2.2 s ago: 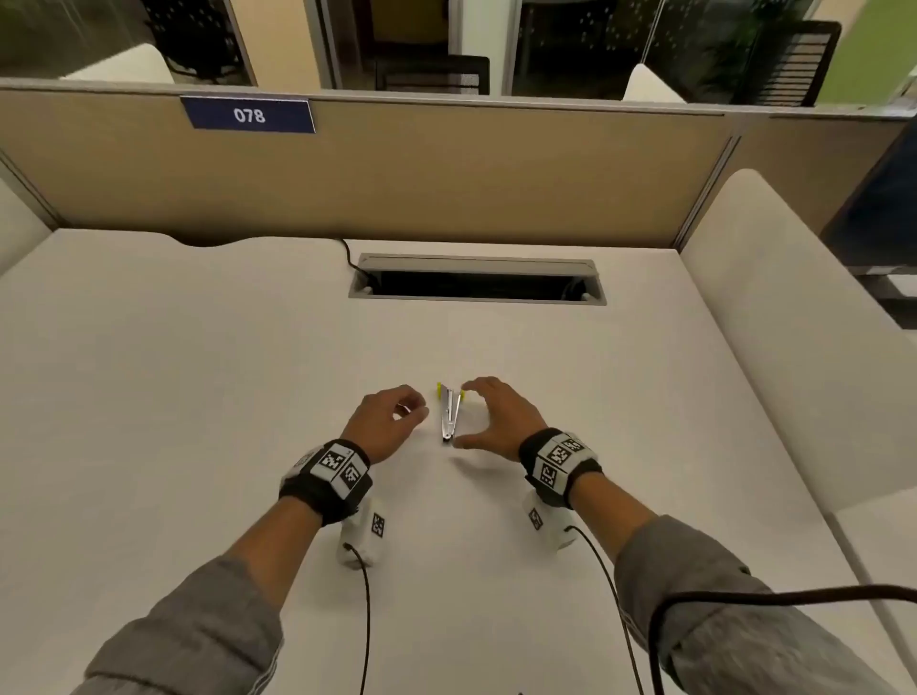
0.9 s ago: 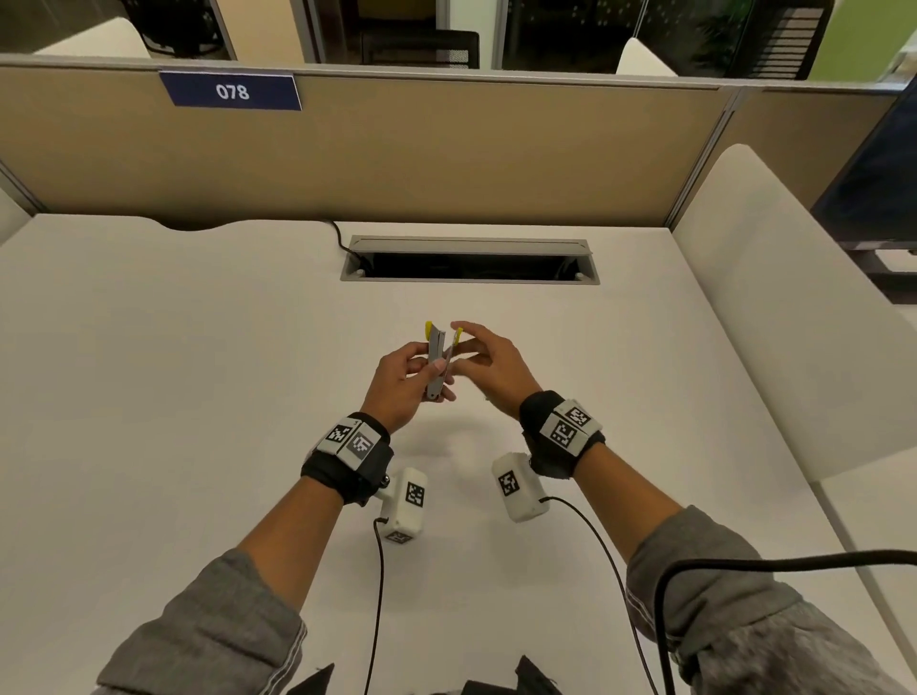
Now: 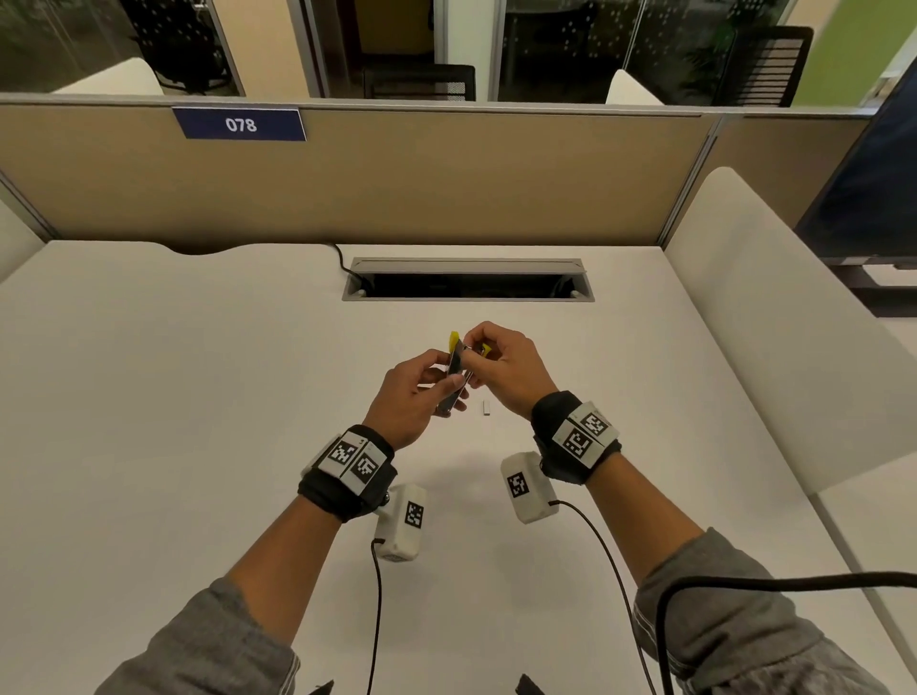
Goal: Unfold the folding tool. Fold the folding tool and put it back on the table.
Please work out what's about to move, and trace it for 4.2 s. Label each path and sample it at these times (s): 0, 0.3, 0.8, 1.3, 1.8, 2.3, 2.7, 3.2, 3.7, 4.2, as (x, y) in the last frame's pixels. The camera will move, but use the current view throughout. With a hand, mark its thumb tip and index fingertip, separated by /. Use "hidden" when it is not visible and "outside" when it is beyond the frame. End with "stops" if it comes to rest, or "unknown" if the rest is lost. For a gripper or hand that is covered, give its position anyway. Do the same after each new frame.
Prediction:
metal folding stapler with yellow tips: (457, 373) (453, 371) (444, 371) (445, 369) (441, 366) (442, 365) (444, 367) (445, 367) (434, 376) (435, 389)
left hand: (459, 373)/(462, 365) (455, 368)/(450, 358) (421, 382)/(420, 365) (440, 379)/(436, 367) (450, 368)/(447, 354) (453, 365)/(446, 351) (455, 368)/(450, 353) (458, 368)/(450, 352) (442, 375)/(447, 371) (439, 393)/(435, 388)
right hand: (462, 350)/(465, 353) (468, 351)/(472, 351) (504, 343)/(502, 334) (507, 343)/(502, 331) (495, 359)/(487, 339) (485, 363)/(481, 343) (482, 362)/(477, 345) (458, 373)/(458, 358) (449, 387)/(427, 371) (503, 384)/(506, 379)

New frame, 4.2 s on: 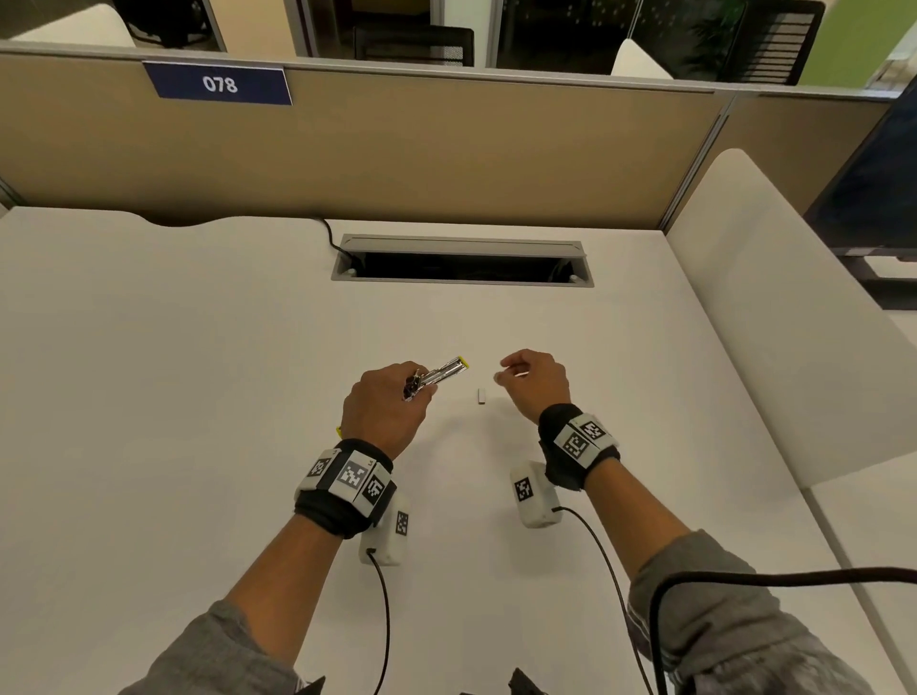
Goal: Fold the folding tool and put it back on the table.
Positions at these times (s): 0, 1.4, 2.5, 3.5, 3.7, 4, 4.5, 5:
left hand: (434, 383)/(429, 377) (451, 394)/(447, 384) (450, 389)/(447, 380) (451, 388)/(448, 378) (453, 388)/(456, 374) (457, 387)/(456, 374) (462, 385)/(455, 373) (472, 370)/(461, 389)
right hand: (500, 373)/(502, 368) (458, 386)/(449, 380) (455, 409)/(439, 387) (476, 382)/(497, 334) (455, 383)/(485, 337) (453, 368)/(479, 347) (476, 366)/(482, 350) (489, 366)/(476, 351)

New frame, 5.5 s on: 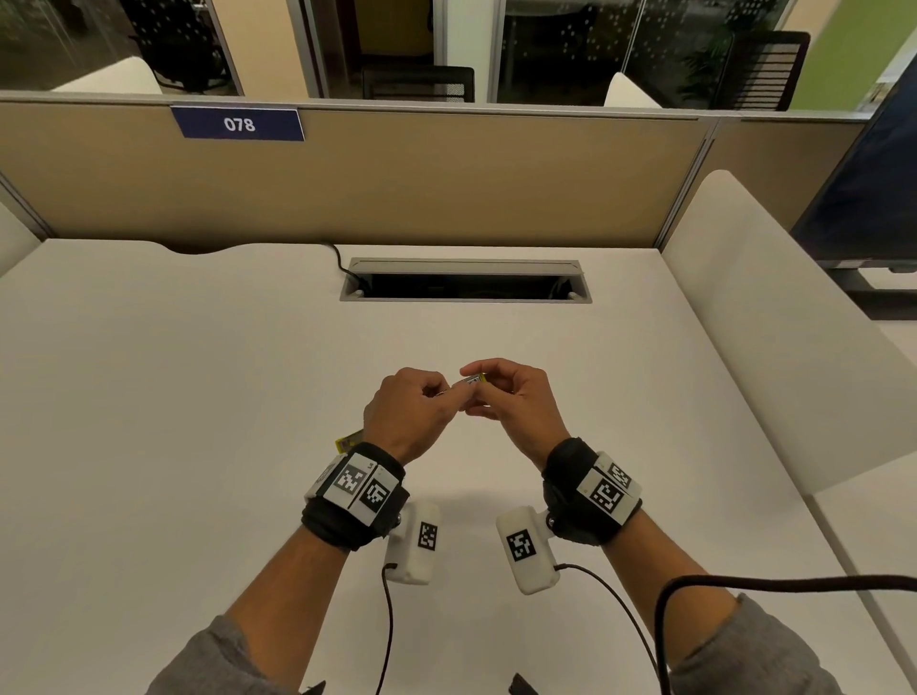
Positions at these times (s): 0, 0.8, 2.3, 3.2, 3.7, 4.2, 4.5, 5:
metal folding stapler with yellow tips: (470, 381) (463, 382) (427, 427) (419, 422) (424, 409) (432, 401) (442, 387) (459, 371)
left hand: (467, 379)/(451, 413) (452, 382)/(441, 419) (437, 398)/(458, 390) (427, 397)/(452, 404) (436, 388)/(453, 390) (438, 429)/(435, 402) (419, 398)/(414, 384) (455, 377)/(447, 376)
right hand: (474, 384)/(463, 376) (461, 386)/(451, 379) (455, 407)/(452, 385) (477, 418)/(468, 394) (466, 385)/(468, 360) (475, 366)/(465, 378) (495, 357)/(486, 367) (453, 361)/(461, 371)

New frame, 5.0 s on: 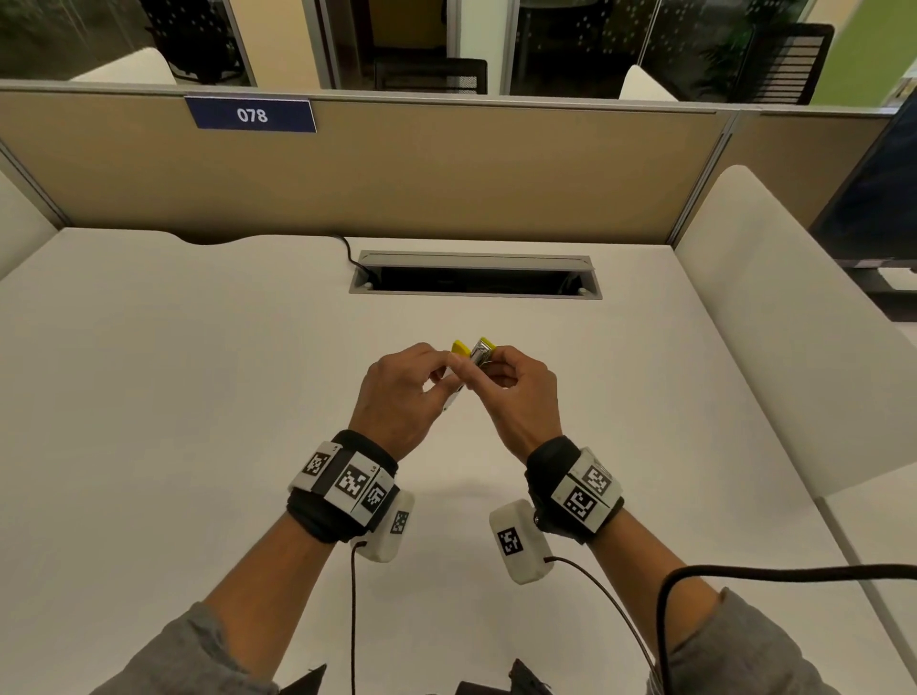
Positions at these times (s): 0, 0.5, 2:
metal folding stapler with yellow tips: (467, 364) (466, 370) (453, 404)
left hand: (463, 370)/(455, 369) (465, 377)/(453, 384) (421, 417)/(433, 406)
right hand: (461, 354)/(469, 365) (458, 356)/(468, 374) (444, 441)/(467, 368)

